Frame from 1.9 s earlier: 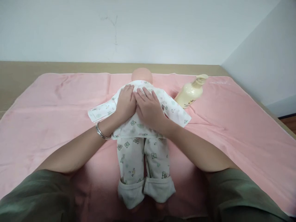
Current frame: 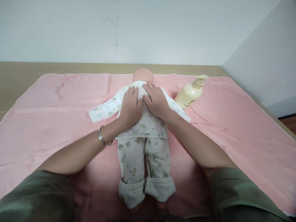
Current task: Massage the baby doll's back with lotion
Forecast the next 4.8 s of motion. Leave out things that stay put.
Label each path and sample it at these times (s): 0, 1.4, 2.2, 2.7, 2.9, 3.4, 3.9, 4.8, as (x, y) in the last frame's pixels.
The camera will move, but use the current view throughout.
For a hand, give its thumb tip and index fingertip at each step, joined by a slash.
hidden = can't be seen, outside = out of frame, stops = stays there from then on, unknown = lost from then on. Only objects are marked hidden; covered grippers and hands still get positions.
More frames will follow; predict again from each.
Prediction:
left hand: (140, 99)/(139, 88) (137, 93)/(139, 86) (143, 102)/(142, 91) (136, 94)/(137, 86) (141, 99)/(140, 89) (136, 91)/(138, 85) (145, 101)/(147, 94) (138, 95)/(138, 87)
right hand: (145, 95)/(143, 84) (142, 102)/(140, 92) (144, 96)/(141, 86) (141, 100)/(142, 91) (145, 94)/(146, 85) (139, 104)/(139, 92) (145, 93)/(146, 84) (143, 97)/(144, 87)

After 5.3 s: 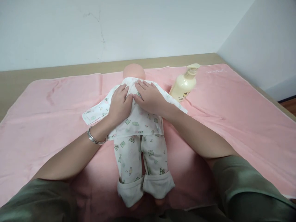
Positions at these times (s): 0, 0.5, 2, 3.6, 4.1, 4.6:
left hand: (130, 94)/(133, 86) (135, 98)/(132, 87) (130, 94)/(129, 84) (130, 96)/(129, 85) (133, 95)/(131, 84) (150, 49)/(167, 58)
right hand: (133, 95)/(134, 84) (137, 90)/(137, 80) (136, 92)/(132, 81) (138, 95)/(130, 89) (200, 36)/(185, 13) outside

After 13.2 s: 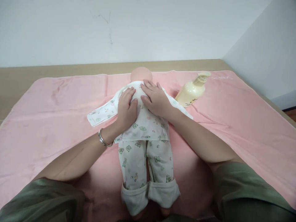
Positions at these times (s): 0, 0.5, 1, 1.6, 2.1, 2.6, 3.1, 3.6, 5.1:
left hand: (134, 100)/(136, 90) (129, 94)/(135, 89) (129, 95)/(133, 89) (129, 95)/(134, 88) (132, 95)/(134, 88) (132, 95)/(135, 88) (132, 96)/(135, 88) (133, 97)/(136, 89) (136, 98)/(135, 86)
right hand: (143, 95)/(141, 85) (136, 104)/(130, 93) (135, 109)/(126, 99) (134, 114)/(128, 99) (138, 102)/(140, 89) (138, 95)/(139, 85) (137, 101)/(134, 93) (137, 103)/(135, 91) (141, 104)/(145, 91)

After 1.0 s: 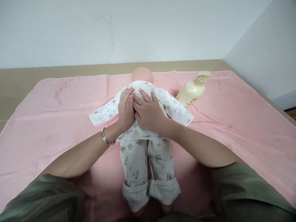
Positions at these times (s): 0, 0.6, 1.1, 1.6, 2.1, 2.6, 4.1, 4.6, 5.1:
left hand: (131, 95)/(135, 89) (131, 95)/(135, 88) (133, 95)/(135, 88) (134, 95)/(136, 88) (133, 96)/(136, 89) (134, 97)/(137, 89) (137, 98)/(137, 86) (138, 102)/(139, 89) (141, 106)/(143, 92)
right hand: (136, 109)/(127, 99) (136, 114)/(129, 99) (140, 102)/(141, 89) (139, 96)/(140, 85) (139, 101)/(135, 93) (138, 103)/(137, 91) (142, 104)/(146, 91) (143, 100)/(146, 88) (145, 95)/(148, 84)

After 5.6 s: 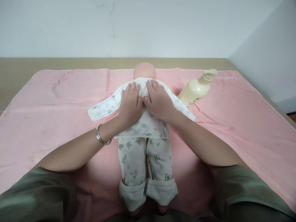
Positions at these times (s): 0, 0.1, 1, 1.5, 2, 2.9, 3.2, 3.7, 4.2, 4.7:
left hand: (140, 97)/(142, 86) (143, 102)/(146, 89) (137, 94)/(140, 83) (138, 98)/(140, 84) (142, 103)/(145, 88) (139, 96)/(141, 82) stops
right hand: (146, 97)/(147, 82) (148, 92)/(149, 80) (145, 96)/(146, 81) (144, 98)/(145, 84) (148, 91)/(151, 79) (144, 97)/(146, 85) (146, 95)/(146, 87) (147, 98)/(151, 91) (147, 97)/(148, 98) (146, 94)/(148, 90)

